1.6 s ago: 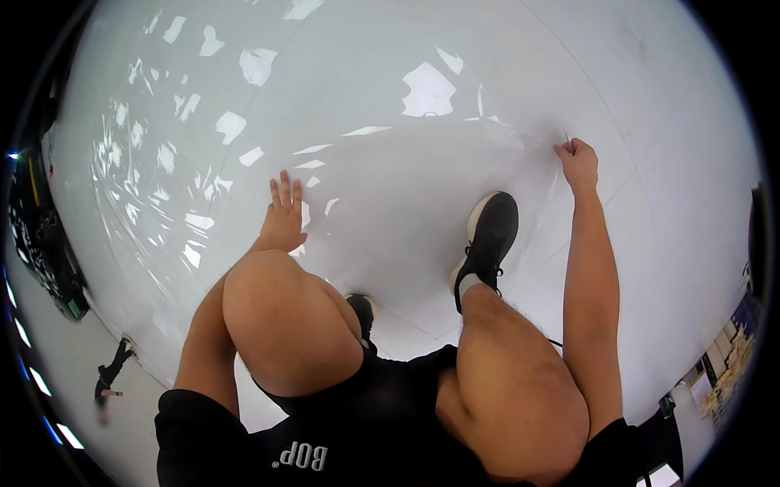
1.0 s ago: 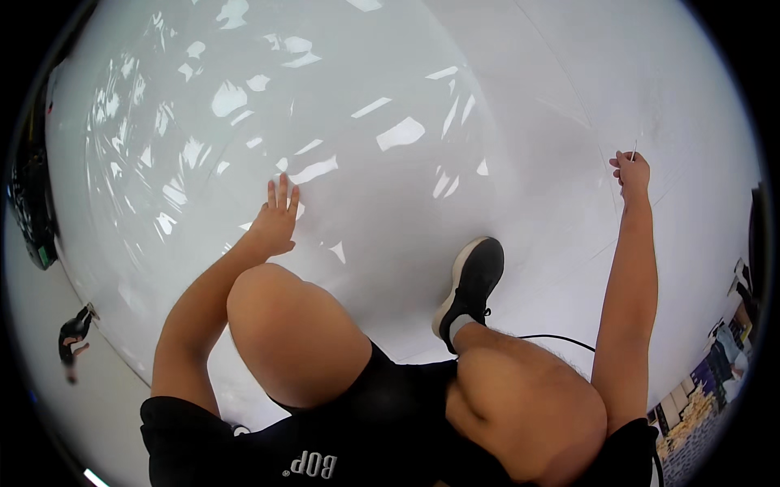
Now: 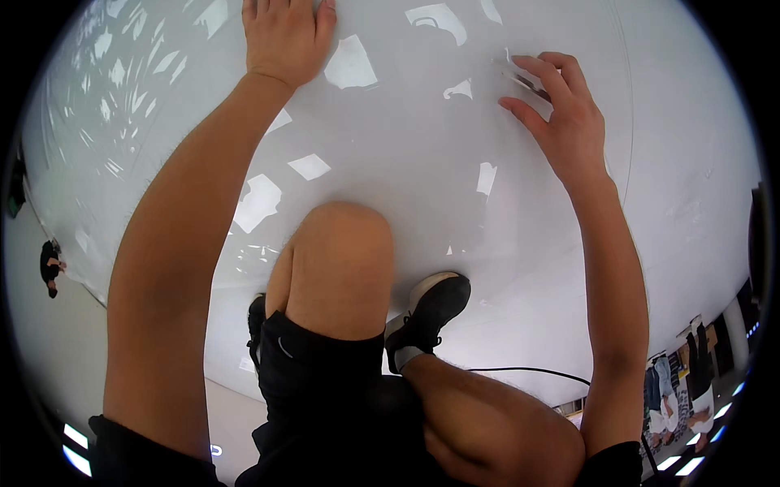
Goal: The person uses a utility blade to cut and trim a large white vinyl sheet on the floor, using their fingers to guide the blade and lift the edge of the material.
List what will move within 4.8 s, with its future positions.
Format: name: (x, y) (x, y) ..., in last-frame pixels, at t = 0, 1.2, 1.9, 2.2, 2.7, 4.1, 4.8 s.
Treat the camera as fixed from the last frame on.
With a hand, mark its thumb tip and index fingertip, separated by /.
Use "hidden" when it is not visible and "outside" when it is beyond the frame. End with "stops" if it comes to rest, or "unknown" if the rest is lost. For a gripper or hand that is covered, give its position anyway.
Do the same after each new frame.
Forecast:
slim metal utility knife: (526, 83) (483, 60) (472, 71) (476, 43) (470, 95) hidden (673, 66)
left hand: (320, 4)/outside (330, 12)/outside (325, 12)/outside (330, 13)/outside (330, 14)/outside (340, 30)/outside (365, 48)/(355, 5)
right hand: (518, 98)/(523, 72) (479, 61)/(481, 53) (486, 67)/(474, 55) (488, 59)/(485, 54) (476, 82)/(476, 71) unknown

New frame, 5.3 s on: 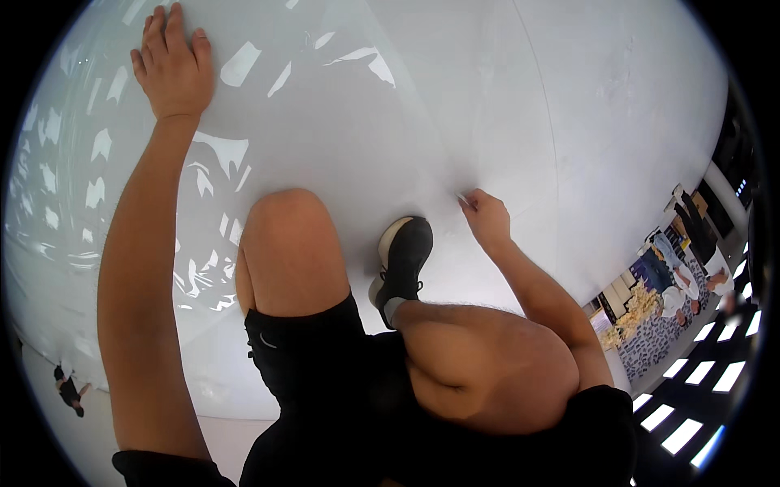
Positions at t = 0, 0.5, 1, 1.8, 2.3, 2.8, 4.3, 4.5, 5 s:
slim metal utility knife: (464, 201) (597, 67) (519, 36) (334, 24) outside (360, 11) (360, 15) (369, 10) (353, 2)
right hand: (462, 200)/(475, 201) (599, 64)/(593, 67) unknown

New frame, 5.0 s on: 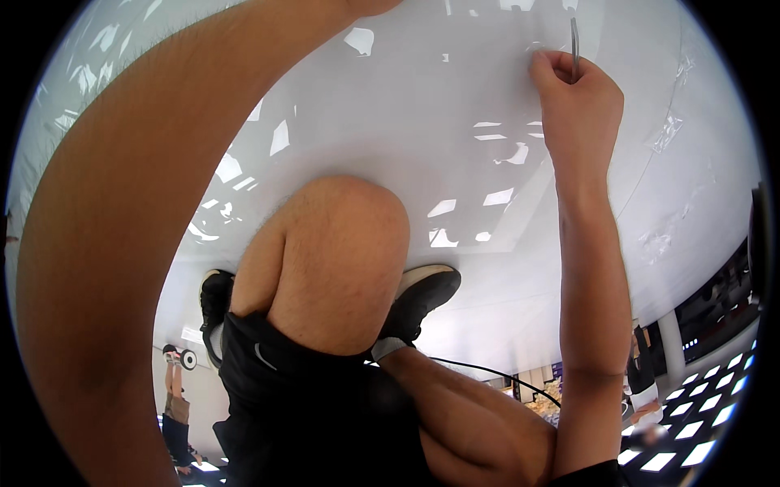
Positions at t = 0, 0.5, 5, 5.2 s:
slim metal utility knife: (575, 51) (542, 65) (594, 155) (597, 156)
right hand: (540, 59)/(540, 69) (528, 68)/(540, 68) (623, 176)/(620, 160) (625, 176)/(622, 159)

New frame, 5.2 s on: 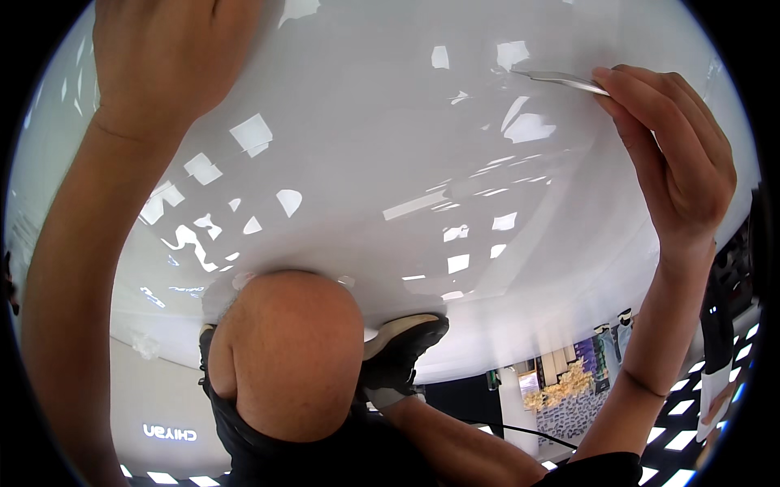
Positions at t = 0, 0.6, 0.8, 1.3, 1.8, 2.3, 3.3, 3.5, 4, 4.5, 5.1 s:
slim metal utility knife: (573, 83) (597, 77) (525, 74) (602, 118) outside outside (169, 277) (111, 242) (171, 104) (161, 81) (163, 80)
right hand: (618, 106)/(607, 78) (627, 79)/(619, 45) (581, 43)/outside (464, 78)/(470, 60) outside outside (171, 292)/(169, 267) (141, 276)/(122, 257) (166, 121)/(179, 96) (165, 100)/(173, 90) (162, 96)/(170, 79)

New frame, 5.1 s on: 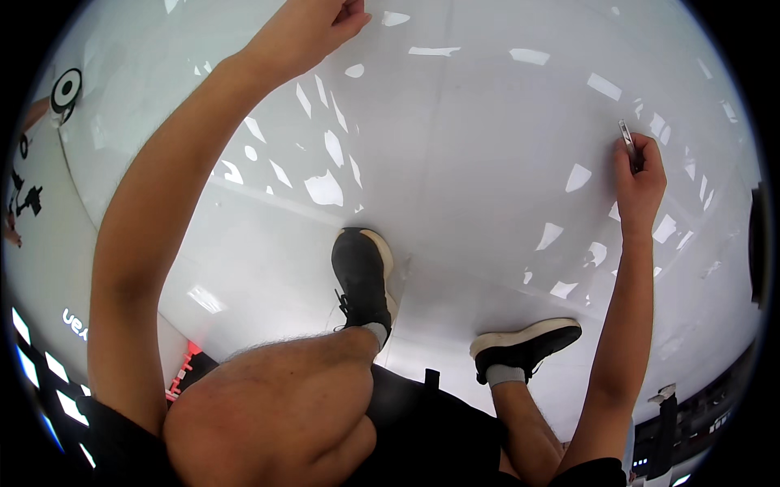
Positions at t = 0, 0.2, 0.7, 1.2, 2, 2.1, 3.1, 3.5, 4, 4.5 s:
slim metal utility knife: (629, 145) (627, 144) (629, 146) (637, 149) (566, 86) (581, 81) (589, 91) (586, 98) (588, 101) (596, 106)
left hand: (375, 36)/(368, 27) (379, 38)/(372, 30) (368, 37)/(364, 34) (367, 40)/(372, 43) (422, 13)/(418, 6) outside (498, 73)/(489, 66) (495, 76)/(492, 68) (496, 70)/(495, 60) (564, 77)/(555, 65)
right hand: (620, 144)/(624, 143) (618, 143)/(624, 143) (620, 144)/(624, 143) (627, 143)/(628, 140) (552, 94)/(549, 77) (569, 96)/(564, 83) (575, 108)/(565, 96) (571, 110)/(563, 97) (571, 109)/(564, 97) (573, 110)/(574, 91)

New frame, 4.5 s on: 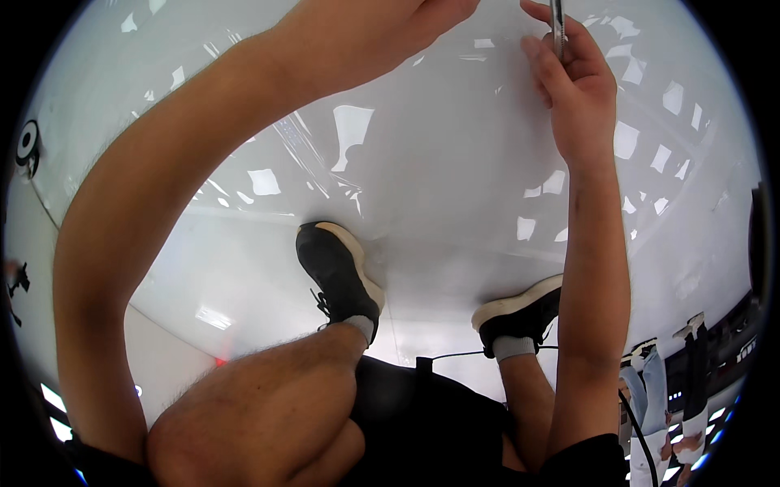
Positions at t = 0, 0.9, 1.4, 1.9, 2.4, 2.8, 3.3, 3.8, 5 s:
slim metal utility knife: (557, 28) (690, 162) (603, 113) (623, 91) (598, 76) (595, 76) (599, 77) (604, 81) (624, 98)
left hand: outside (459, 163)/(500, 114) (356, 166)/(384, 127) (524, 90)/(564, 67) (524, 88)/(560, 58) (526, 88)/(559, 60) (524, 89)/(561, 62) (527, 88)/(560, 61) (521, 88)/(558, 67)
right hand: (527, 38)/(525, 15) (666, 176)/(650, 175) (616, 158)/(609, 122) (628, 106)/(633, 100) (623, 95)/(620, 79) (619, 96)/(616, 79) (622, 96)/(618, 81) (627, 99)/(623, 85) (637, 111)/(636, 97)

